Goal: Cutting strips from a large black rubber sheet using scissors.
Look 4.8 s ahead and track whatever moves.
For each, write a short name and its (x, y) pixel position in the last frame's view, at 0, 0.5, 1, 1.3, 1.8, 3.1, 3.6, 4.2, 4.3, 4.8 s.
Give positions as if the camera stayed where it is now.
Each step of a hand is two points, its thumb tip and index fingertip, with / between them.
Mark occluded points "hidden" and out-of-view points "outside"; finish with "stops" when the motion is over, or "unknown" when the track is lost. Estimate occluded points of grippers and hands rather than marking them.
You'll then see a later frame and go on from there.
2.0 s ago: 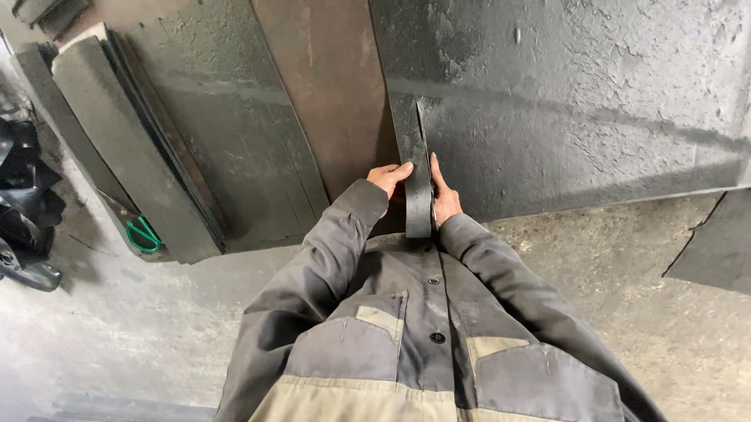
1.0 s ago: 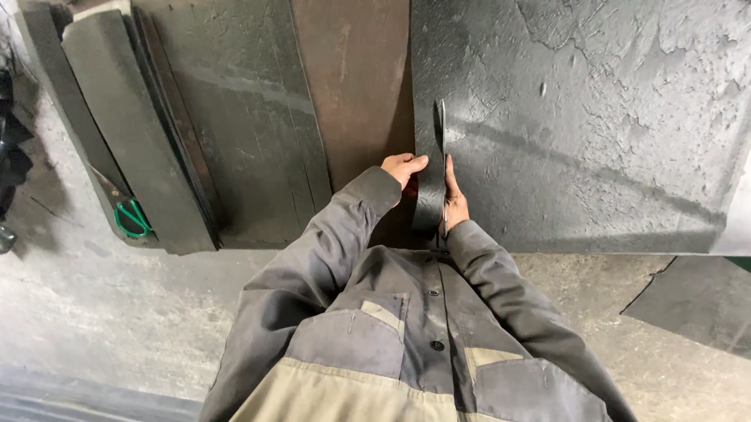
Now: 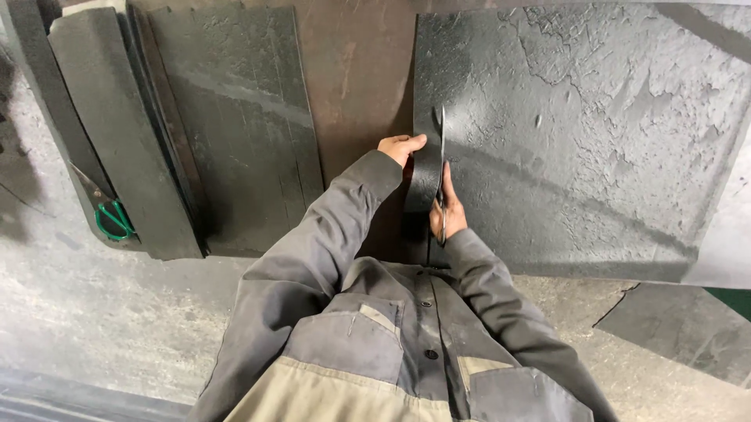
large dark metal scissors: (441, 178) (439, 164) (437, 162) (445, 143) (446, 129) (452, 103) (449, 104) (424, 200) (410, 200) (371, 157)
large black rubber sheet: (581, 141) (578, 138) (585, 142) (591, 139) (593, 138) (597, 146) (572, 165) stops
narrow black rubber strip: (426, 158) (423, 152) (419, 143) (427, 136) (428, 129) (427, 114) (415, 141) (360, 188) (354, 188) (323, 157)
left hand: (423, 138)/(424, 145) (421, 139)/(425, 145) (420, 96)/(426, 108) (426, 105)/(423, 114) (428, 105)/(430, 113) (433, 77)/(435, 89) (405, 161)/(402, 156) (356, 219)/(347, 209) (356, 227)/(345, 215) (348, 206)/(332, 190)
right hand: (436, 198)/(451, 163) (430, 178)/(444, 146) (429, 180)/(446, 149) (440, 169)/(451, 128) (440, 151)/(451, 113) (433, 113)/(457, 82) (442, 127)/(456, 89) (413, 213)/(434, 191) (400, 215)/(418, 193) (358, 174)/(376, 149)

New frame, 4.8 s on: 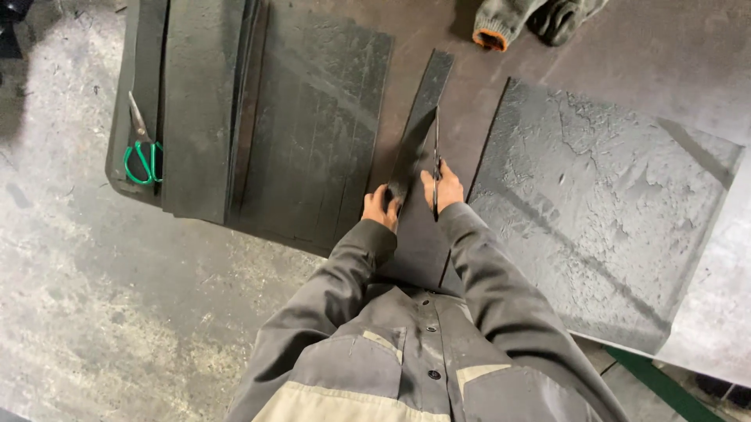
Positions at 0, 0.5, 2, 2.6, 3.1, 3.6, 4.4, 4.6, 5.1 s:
large dark metal scissors: (437, 162) (421, 153) (492, 270) (475, 305) (473, 285) (472, 276) (471, 272) (470, 270) (461, 274)
large black rubber sheet: (593, 213) (593, 213) (593, 213) (577, 233) (568, 239) (566, 232) (570, 227) (572, 225) (577, 224)
narrow black rubber strip: (411, 143) (395, 142) (397, 152) stops
left hand: (399, 202)/(386, 185) (392, 235)/(389, 209) (424, 248)/(417, 231) (455, 237)/(447, 240) (454, 229)/(448, 229) (455, 229)/(449, 230) (454, 230)/(450, 233) (454, 231)/(451, 234) (459, 225)/(457, 227)
right hand: (423, 173)/(440, 157) (406, 162)/(424, 147) (480, 276)/(490, 264) (474, 324)/(474, 306) (466, 301)/(469, 281) (463, 287)/(468, 271) (465, 281)/(467, 266) (462, 281)/(465, 265) (453, 286)/(460, 272)

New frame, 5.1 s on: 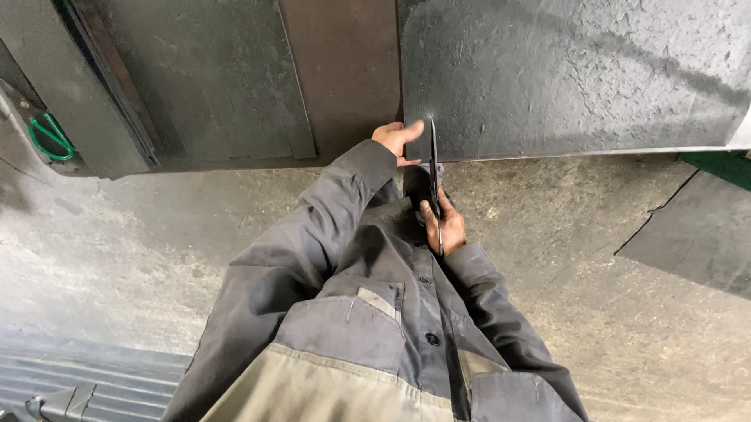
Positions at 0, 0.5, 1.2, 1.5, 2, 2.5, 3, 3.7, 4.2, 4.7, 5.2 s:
large dark metal scissors: (434, 186) (437, 164) (424, 165) (426, 158) (438, 148) (443, 151) (445, 118) (440, 126) (449, 86) (447, 83) (447, 89)
large black rubber sheet: (573, 75) (582, 66) (577, 60) (575, 59) (581, 54) (602, 48) (609, 32) (605, 22) (615, 5) outside outside
narrow black rubber strip: (417, 123) (418, 122) (408, 115) (409, 114) (420, 118) (427, 112) (428, 106) (425, 97) (432, 81) (431, 73) (431, 47)
left hand: (420, 127)/(422, 129) (416, 127)/(419, 133) (407, 110)/(410, 118) (404, 109)/(408, 117) (419, 125)/(424, 131) (425, 95)/(431, 106) (426, 103)/(432, 109) (424, 62)/(426, 76) (428, 69)/(431, 77) (426, 70)/(431, 79) (429, 9)/(434, 22)
right hand: (426, 205)/(435, 184) (424, 177)/(445, 145) (413, 179)/(434, 147) (410, 170)/(431, 136) (427, 158)/(442, 125) (431, 170)/(456, 136) (427, 139)/(451, 99) (424, 145)/(449, 106) (430, 109)/(455, 71) (428, 104)/(455, 67) (439, 114)/(458, 71)

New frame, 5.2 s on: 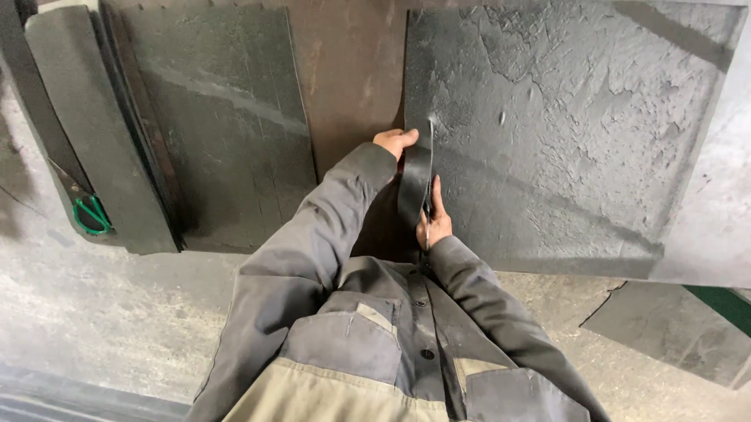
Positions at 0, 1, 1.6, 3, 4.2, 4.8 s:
large dark metal scissors: (429, 191) (438, 151) (447, 131) (457, 90) (445, 110) (404, 200)
large black rubber sheet: (563, 138) (574, 131) (584, 134) (588, 135) (564, 168) (564, 168)
narrow black rubber strip: (417, 158) (428, 132) (430, 115) (435, 84) (363, 165) (321, 223)
left hand: (415, 130)/(419, 138) (421, 132)/(424, 138) (424, 95)/(425, 103) (431, 61)/(435, 73) (389, 180)/(387, 174) (341, 253)/(334, 240)
right hand: (423, 210)/(439, 177) (419, 172)/(441, 141) (446, 165)/(455, 116) (435, 110)/(461, 72) (431, 129)/(448, 101) (393, 220)/(410, 194)

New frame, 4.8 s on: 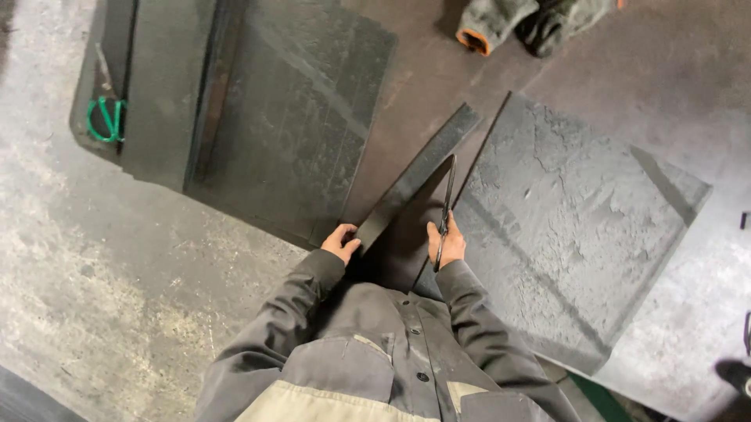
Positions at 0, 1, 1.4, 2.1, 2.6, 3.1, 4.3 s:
large dark metal scissors: (446, 213) (407, 160) (412, 199) (481, 312) (457, 323) (437, 335) (439, 303)
large black rubber sheet: (569, 232) (569, 232) (569, 232) (569, 232) (549, 264) (529, 280) (534, 270)
narrow black rubber strip: (405, 188) (377, 156) (391, 157) (436, 211) stops
left hand: (359, 241)/(355, 228) (366, 232)/(361, 206) (364, 246)/(363, 211) (419, 264)/(414, 253) (438, 269)/(429, 264) (430, 256)/(413, 244) (434, 259)/(424, 255)
right hand: (431, 226)/(450, 211) (394, 169)/(413, 154) (399, 207)/(418, 196) (472, 313)/(483, 304) (449, 332)/(457, 317) (429, 350)/(434, 330) (431, 312)/(435, 297)

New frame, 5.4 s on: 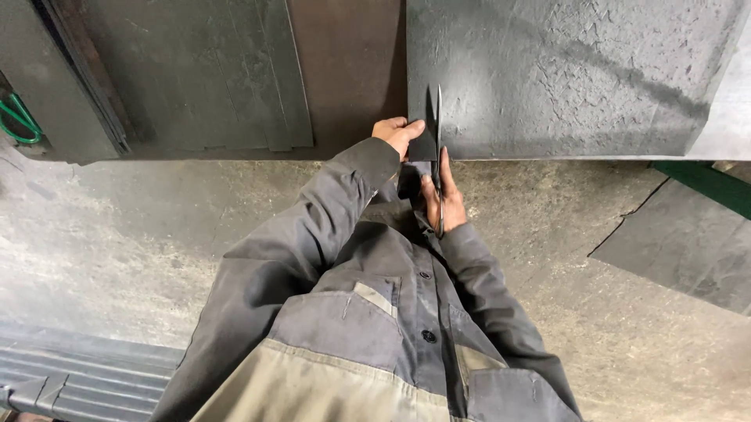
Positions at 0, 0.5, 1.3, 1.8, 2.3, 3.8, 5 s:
large dark metal scissors: (439, 164) (436, 162) (444, 141) (438, 138) (459, 145) (463, 126) (466, 93)
large black rubber sheet: (569, 76) (570, 72) (578, 63) (572, 62) (599, 57) (628, 42) (634, 4)
narrow black rubber strip: (422, 127) (420, 125) (428, 120) (422, 121) (444, 118) (449, 100) (453, 63)
left hand: (421, 122)/(423, 125) (421, 126)/(425, 129) (424, 106)/(427, 112) (419, 111)/(424, 116) (444, 92)/(446, 100) (448, 60)/(451, 71) (452, 5)/(457, 18)
right hand: (425, 178)/(447, 147) (422, 175)/(443, 145) (426, 160)/(447, 125) (428, 156)/(445, 118) (453, 166)/(467, 130) (448, 147)/(475, 112) (452, 113)/(478, 78)

